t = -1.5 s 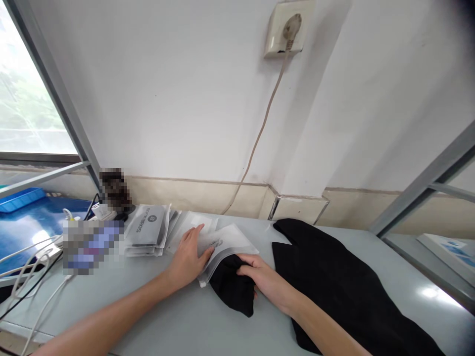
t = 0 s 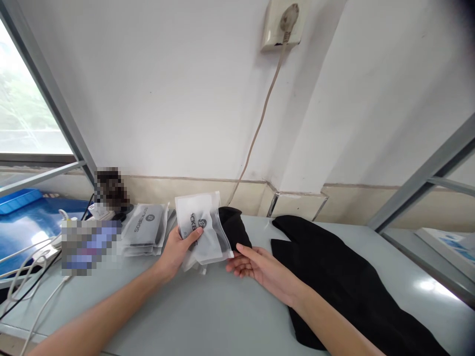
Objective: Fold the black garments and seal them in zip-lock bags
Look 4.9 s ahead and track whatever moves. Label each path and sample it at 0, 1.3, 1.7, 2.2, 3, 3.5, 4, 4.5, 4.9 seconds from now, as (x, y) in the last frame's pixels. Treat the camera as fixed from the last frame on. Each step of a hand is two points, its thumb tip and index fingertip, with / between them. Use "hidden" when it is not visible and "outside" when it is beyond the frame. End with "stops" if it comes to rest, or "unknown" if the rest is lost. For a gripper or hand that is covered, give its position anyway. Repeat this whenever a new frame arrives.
frosted ROCKBROS zip-lock bag: (202, 230) (224, 267) (223, 269) (213, 251) (220, 261) (215, 255) (216, 259) stops
small folded black garment: (223, 233) (226, 265) (225, 266) (216, 251) (219, 261) (214, 255) (215, 259) stops
left hand: (203, 228)/(201, 228) (226, 266)/(226, 259) (227, 270)/(228, 264) (218, 244)/(217, 248) (221, 254)/(222, 254) (217, 244)/(217, 250) (217, 245)/(214, 255) stops
right hand: (236, 242)/(234, 257) (234, 257)/(224, 245) (236, 252)/(229, 241) (243, 238)/(238, 237) (239, 242)/(245, 248) (238, 240)/(238, 243) (234, 245)/(238, 253) stops

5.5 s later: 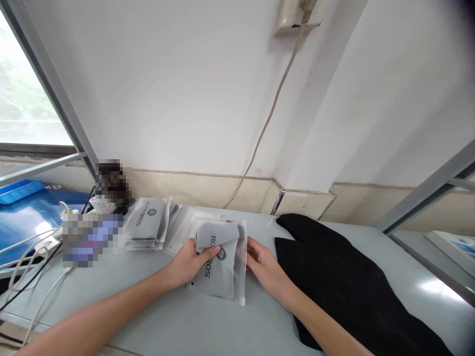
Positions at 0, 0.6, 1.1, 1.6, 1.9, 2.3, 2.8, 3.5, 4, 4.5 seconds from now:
frosted ROCKBROS zip-lock bag: (219, 259) (219, 262) (221, 266) (212, 247) (215, 247) (214, 248) (217, 250) (217, 252) (215, 255) (215, 257)
small folded black garment: (217, 259) (217, 262) (219, 265) (211, 247) (214, 247) (212, 249) (215, 251) (215, 253) (214, 256) (214, 257)
left hand: (221, 246)/(220, 254) (218, 239)/(219, 246) (222, 246)/(222, 248) (213, 231)/(211, 235) (213, 232)/(212, 234) (214, 232)/(212, 234) (213, 231)/(210, 237) (213, 231)/(212, 236) stops
right hand: (235, 247)/(237, 253) (239, 246)/(237, 249) (236, 251)/(237, 251) (238, 247)/(233, 244) (241, 240)/(240, 248) (236, 248)/(240, 254) (238, 245)/(245, 255) (237, 246)/(244, 256) (235, 248)/(243, 258) (233, 249)/(243, 259)

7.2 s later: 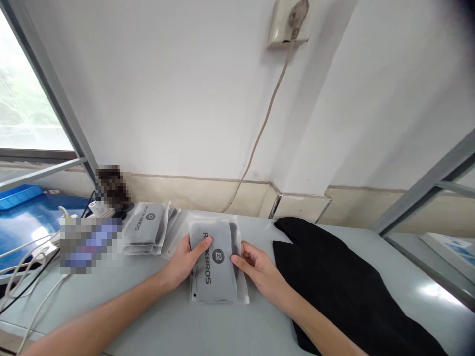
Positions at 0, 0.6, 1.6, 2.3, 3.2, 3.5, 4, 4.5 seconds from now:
frosted ROCKBROS zip-lock bag: (217, 260) (215, 256) (225, 253) (226, 254) (222, 262) (221, 252) (226, 252) (236, 249)
small folded black garment: (215, 261) (213, 257) (224, 254) (225, 255) (221, 262) (220, 253) (226, 252) (236, 248)
left hand: (213, 236)/(211, 243) (209, 234)/(209, 240) (206, 231)/(202, 220) (211, 236)/(204, 220) (213, 240)/(211, 232) (210, 237)/(206, 218) (209, 241)/(213, 225) (211, 244)/(206, 264)
right hand: (232, 253)/(246, 265) (236, 247)/(246, 260) (240, 242)/(253, 258) (241, 242)/(248, 257) (234, 248)/(238, 262) (237, 246)/(240, 250) (245, 246)/(239, 240) (250, 234)/(253, 247)

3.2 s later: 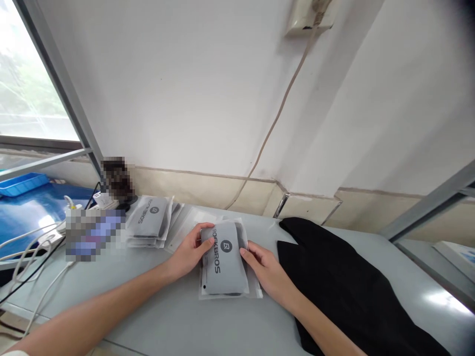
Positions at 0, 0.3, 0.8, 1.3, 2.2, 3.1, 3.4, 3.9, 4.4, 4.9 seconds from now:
frosted ROCKBROS zip-lock bag: (226, 259) (225, 249) (231, 249) (242, 247) (234, 237) (228, 243) (233, 244) (222, 237) (228, 245) (228, 252)
small folded black garment: (225, 259) (224, 250) (230, 249) (242, 246) (233, 237) (226, 243) (232, 244) (222, 237) (228, 245) (228, 252)
left hand: (217, 237)/(215, 228) (214, 233)/(210, 214) (213, 237)/(217, 221) (216, 240)/(210, 260) (214, 242)/(219, 226) (206, 237)/(220, 225) (208, 242)/(222, 225) (207, 226)/(203, 239) (211, 230)/(209, 243) (225, 248)/(224, 229)
right hand: (239, 246)/(242, 259) (242, 244)/(244, 247) (250, 244)/(243, 238) (256, 232)/(258, 246) (254, 234)/(260, 255) (250, 236)/(254, 253) (255, 233)/(255, 246) (248, 237)/(247, 257) (245, 241)/(243, 239) (242, 244)/(242, 249)

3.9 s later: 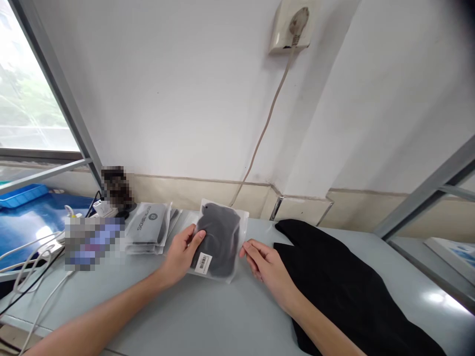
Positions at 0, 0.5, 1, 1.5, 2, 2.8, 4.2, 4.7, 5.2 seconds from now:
frosted ROCKBROS zip-lock bag: (218, 240) (224, 248) (224, 255) (208, 235) (162, 197) (154, 219) (152, 222) (159, 225) (160, 227)
small folded black garment: (218, 240) (224, 248) (224, 255) (208, 235) (162, 197) (154, 219) (152, 222) (159, 225) (160, 226)
left hand: (204, 230)/(201, 244) (207, 234)/(206, 247) (221, 251)/(220, 233) (202, 226)/(200, 216) (159, 193)/(150, 188) (149, 210)/(138, 210) (162, 217)/(162, 207) (213, 257)/(219, 249) (199, 239)/(199, 236)
right hand: (243, 240)/(243, 259) (240, 244)/(240, 242) (237, 247)/(238, 252) (242, 243)/(241, 254) (250, 239)/(246, 248) (239, 249)/(240, 258) (238, 249)/(240, 259) (270, 234)/(267, 242) (301, 239)/(295, 236)

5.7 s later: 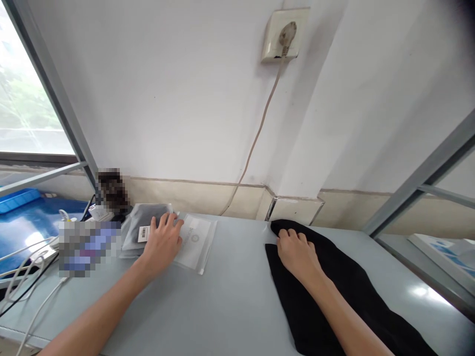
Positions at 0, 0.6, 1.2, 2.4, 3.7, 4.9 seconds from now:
frosted ROCKBROS zip-lock bag: (151, 226) (138, 221) stops
small folded black garment: (151, 225) (138, 221) stops
black balaclava: (335, 291) (324, 289) (300, 289) (251, 301) (245, 314) (246, 281)
left hand: (174, 233)/(183, 225) (163, 217)/(161, 206) (184, 221)/(188, 216) (214, 260)/(216, 259) (221, 257)/(229, 253) (215, 249)/(231, 239)
right hand: (280, 238)/(282, 240) (273, 235)/(268, 234) (270, 238)/(269, 239) (266, 243)/(265, 243) (251, 272)/(271, 280) (267, 222)/(261, 222)

